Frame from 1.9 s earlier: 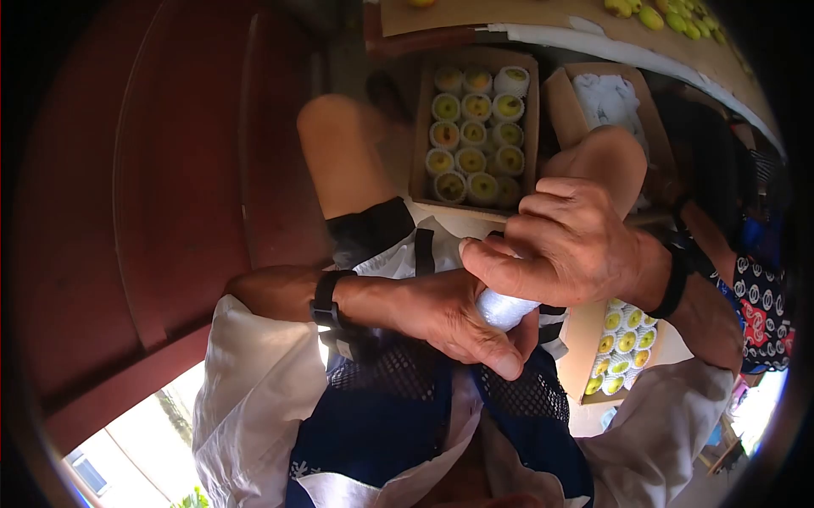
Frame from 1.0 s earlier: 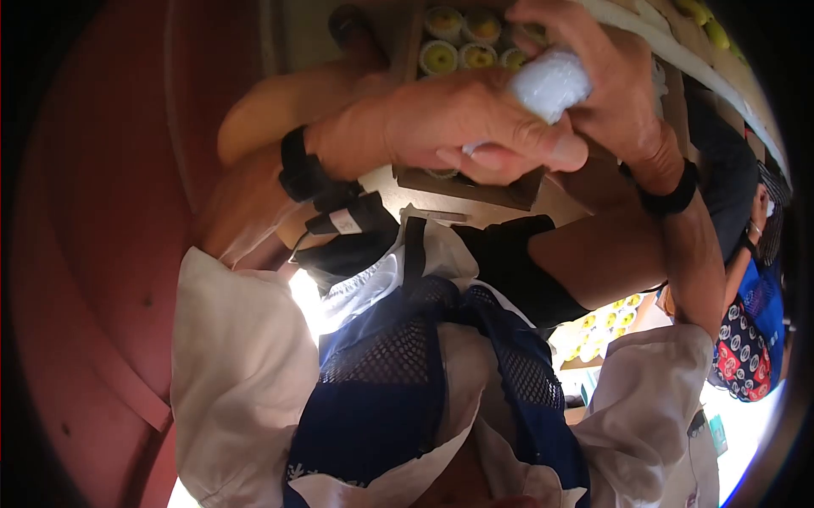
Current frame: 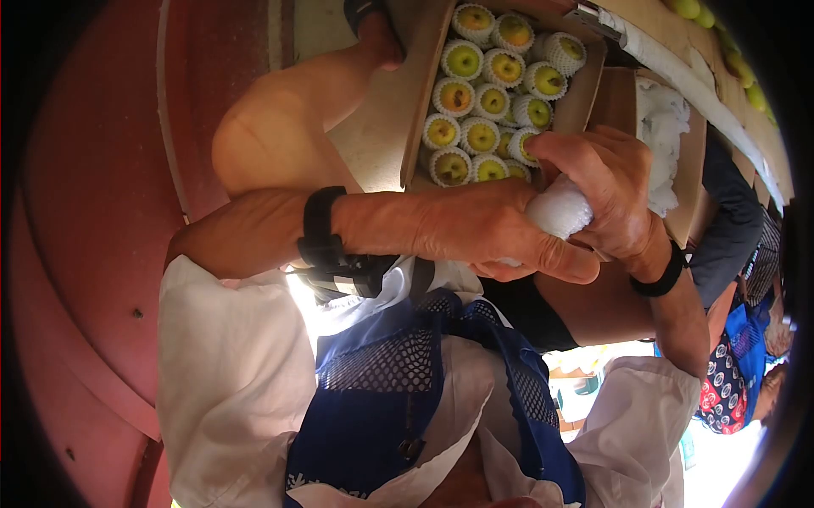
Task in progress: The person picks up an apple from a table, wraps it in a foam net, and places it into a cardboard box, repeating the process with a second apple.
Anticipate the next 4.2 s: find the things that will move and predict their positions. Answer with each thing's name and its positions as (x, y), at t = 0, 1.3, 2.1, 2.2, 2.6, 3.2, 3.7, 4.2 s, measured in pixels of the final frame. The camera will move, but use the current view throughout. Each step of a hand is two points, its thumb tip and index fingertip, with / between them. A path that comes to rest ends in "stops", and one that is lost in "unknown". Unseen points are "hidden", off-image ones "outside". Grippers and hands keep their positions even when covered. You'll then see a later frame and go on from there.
bundle of white foam nets: (558, 211) (559, 207) (587, 248) (582, 221) (533, 135) hidden hidden hidden
left hand: (594, 275)/(530, 272) (592, 272)/(534, 261) (604, 356)/(538, 309) (608, 321)/(542, 282) (517, 154)/(508, 128) unknown
right hand: (525, 217)/(538, 148) (536, 210)/(536, 151) (557, 200)/(563, 147) (559, 180)/(559, 130) (563, 160)/(565, 118) unknown

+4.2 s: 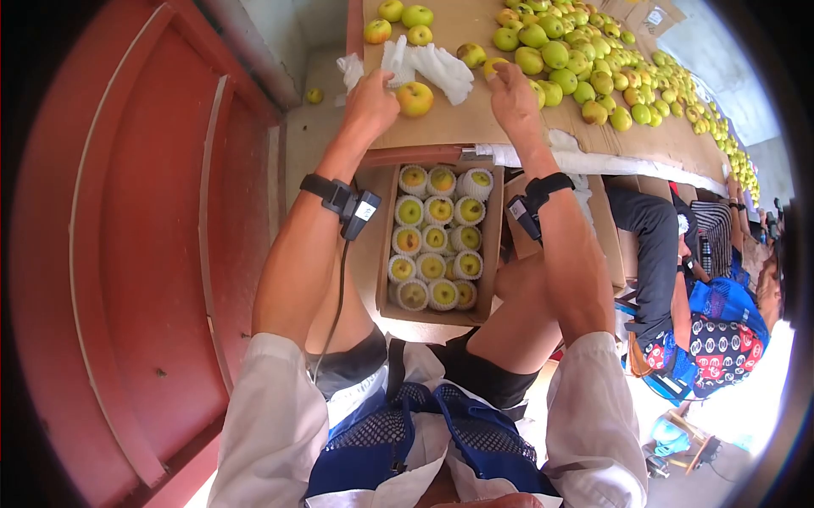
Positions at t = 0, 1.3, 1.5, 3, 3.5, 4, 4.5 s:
white foam net sleeve: hidden hidden hidden (569, 198) (532, 193) (528, 174) (538, 157)
left hand: (392, 92)/(387, 74) (455, 94)/(454, 84) (462, 99)/(461, 90) (516, 178)/(517, 168) (505, 191)/(504, 174) (505, 169)/(505, 154) (514, 155)/(520, 136)
right hand: (490, 75)/(496, 65) (586, 241)/(582, 237) (587, 260)/(585, 251) (582, 205)/(578, 201) (554, 196)/(544, 190) (552, 173)/(538, 162) (555, 158)/(549, 154)

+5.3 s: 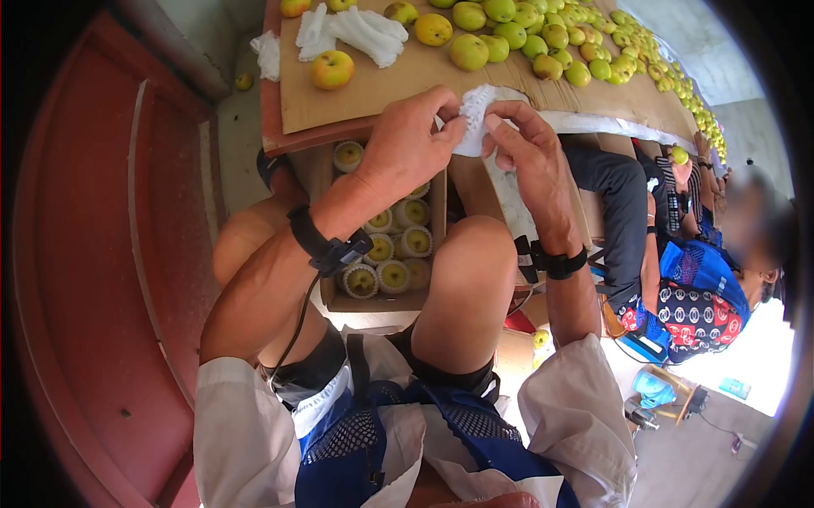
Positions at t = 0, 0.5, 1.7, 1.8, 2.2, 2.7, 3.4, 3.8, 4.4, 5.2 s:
white foam net sleeve: (474, 121) (471, 120) (493, 136) (489, 142) (477, 146) (502, 150) (492, 128) (500, 123) (488, 123) (486, 114)
left hand: (462, 124)/(452, 116) (461, 126)/(450, 120) (440, 122)/(436, 117) (443, 122)/(439, 119) (450, 122)/(451, 117) (457, 135)/(457, 127) (467, 116)/(461, 113) (467, 121)/(463, 114) (444, 113)/(455, 102) (462, 126)/(469, 100)
right hand: (492, 122)/(486, 115) (491, 124)/(482, 120) (534, 127)/(516, 120) (526, 130)/(509, 125) (491, 135)/(481, 136) (526, 114)/(509, 115) (519, 124)/(505, 111) (523, 124)/(514, 107) (524, 124)/(504, 107) (525, 118)/(505, 110)

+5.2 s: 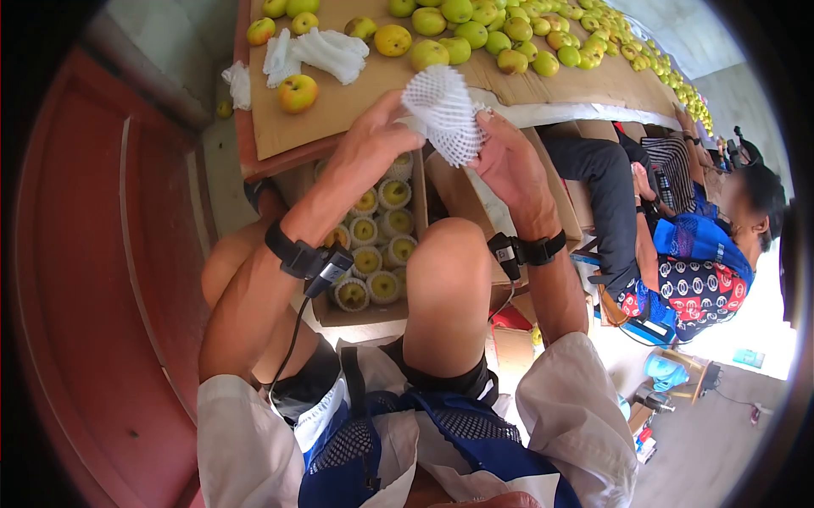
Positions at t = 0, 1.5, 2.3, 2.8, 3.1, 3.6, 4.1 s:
white foam net sleeve: (444, 114) (412, 121) (417, 125) (410, 132) (393, 129) (394, 138) (396, 142)
left hand: (420, 129)/(427, 103) (413, 118)/(420, 106) (409, 105)/(428, 109) (415, 90)/(430, 116) (406, 88)/(413, 95) (414, 102)/(420, 106) (421, 107)/(421, 110)
right hand: (484, 112)/(463, 108) (432, 137)/(432, 115) (434, 140)/(413, 133) (423, 168)/(410, 176) (493, 159)/(483, 161) (493, 198)/(493, 204) (497, 184)/(493, 188)

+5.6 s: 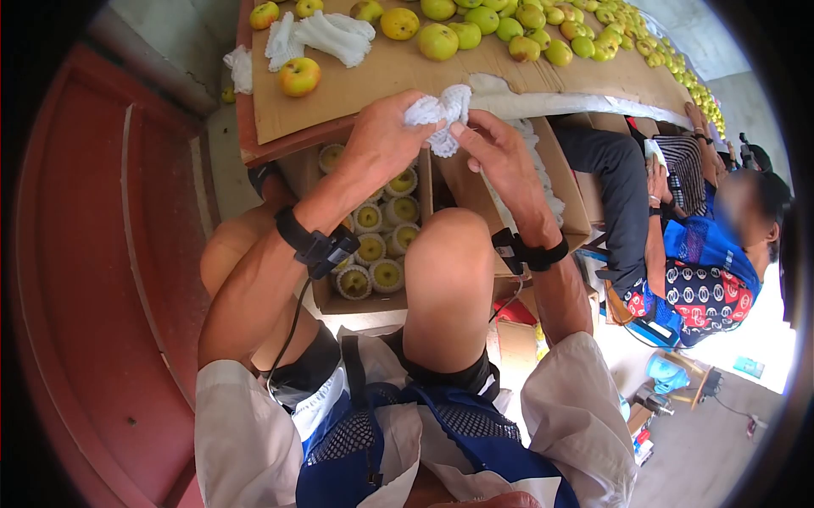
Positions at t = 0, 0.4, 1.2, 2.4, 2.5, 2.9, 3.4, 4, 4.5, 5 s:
white foam net sleeve: (422, 113) (408, 106) (402, 114) (423, 118) (429, 126) (421, 105) (393, 102) (385, 113) (386, 128) (386, 127)
white foam net sleeve: (452, 118) (463, 118) (470, 125) (458, 129) (469, 122) (464, 114) (446, 102) (448, 118) (453, 120) (455, 114)
left hand: (439, 122)/(433, 119) (432, 114)/(429, 111) (440, 111)/(431, 119) (419, 127)/(432, 109) (420, 130)/(439, 112) (428, 117)/(431, 93) (419, 85)/(410, 87) (416, 89)/(418, 99) (413, 96)/(420, 109) (415, 86)/(419, 106)
right hand: (460, 127)/(453, 127) (505, 116)/(484, 106) (505, 111)/(469, 94) (479, 109)/(467, 104) (493, 104)/(477, 103) (488, 103)/(477, 101) (483, 118)/(477, 112) (482, 136)/(474, 124) (476, 135)/(478, 112) (468, 117)/(467, 98)

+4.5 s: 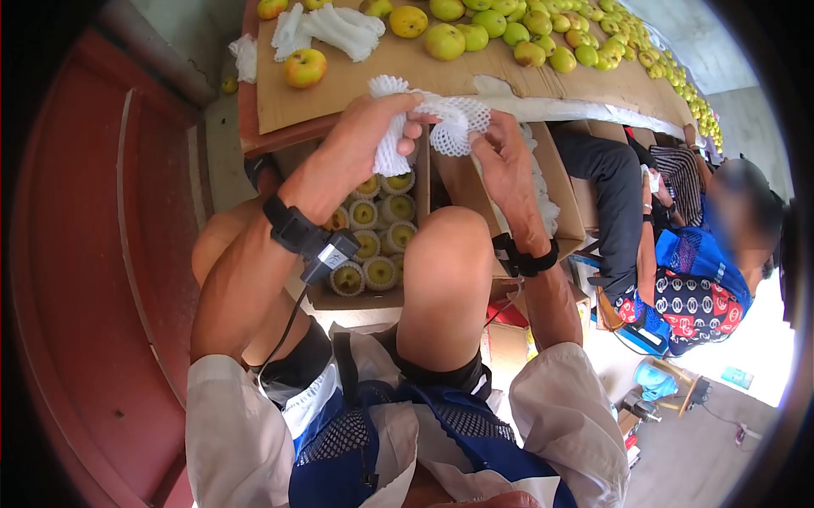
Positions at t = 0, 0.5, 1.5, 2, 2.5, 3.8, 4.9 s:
white foam net sleeve: (390, 127) (391, 126) (403, 107) (413, 105) (407, 121) (393, 84) (396, 71)
white foam net sleeve: (457, 123) (460, 117) (453, 111) (451, 109) (448, 106) (420, 125) (410, 148)
left hand: (419, 98)/(426, 111) (422, 88)/(424, 107) (446, 118)/(438, 107) (441, 118)/(429, 94) (434, 112)/(438, 102) (421, 86)/(426, 82) (432, 78)/(412, 87)
right hand: (478, 138)/(482, 116) (472, 121)/(473, 102) (462, 113)/(459, 100) (453, 120)/(465, 99) (443, 126)/(456, 99) (424, 143)/(428, 99) (536, 203)/(534, 196)

